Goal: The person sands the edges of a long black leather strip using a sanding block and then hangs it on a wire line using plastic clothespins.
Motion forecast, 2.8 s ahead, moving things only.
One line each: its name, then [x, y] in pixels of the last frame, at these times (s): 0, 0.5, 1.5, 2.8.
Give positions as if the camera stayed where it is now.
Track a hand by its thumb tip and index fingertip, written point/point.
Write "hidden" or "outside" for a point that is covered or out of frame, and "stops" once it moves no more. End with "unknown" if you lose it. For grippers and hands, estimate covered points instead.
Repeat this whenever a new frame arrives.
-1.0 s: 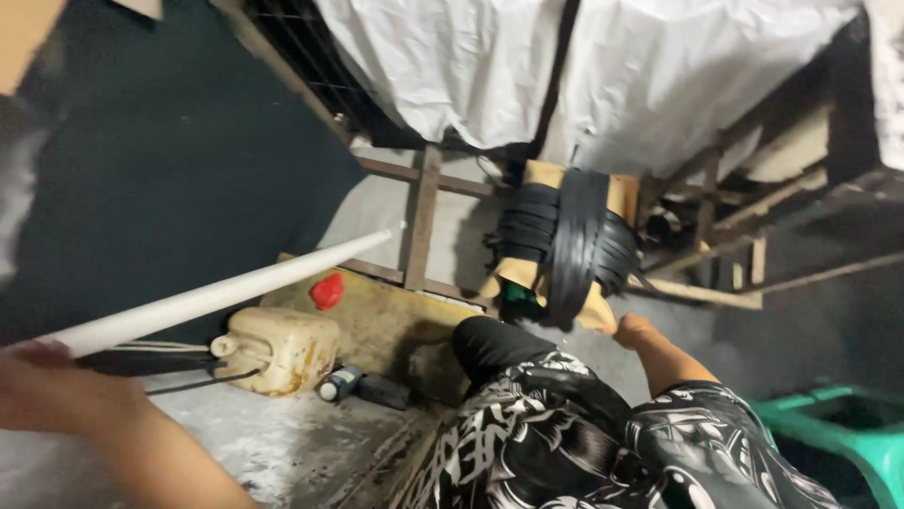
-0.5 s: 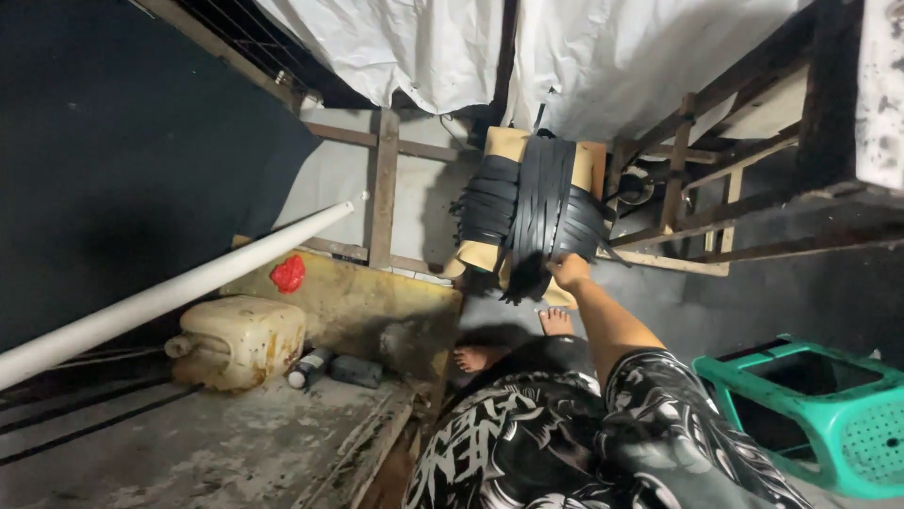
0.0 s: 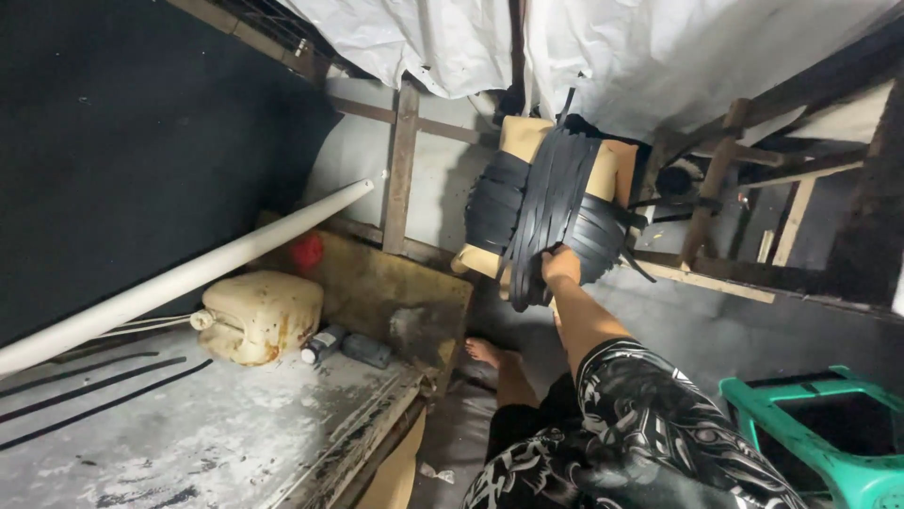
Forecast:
long black leather strip: hidden hidden [605, 381] outside
right hand: [543, 253]/[555, 254] [545, 247]/[550, 250] outside outside

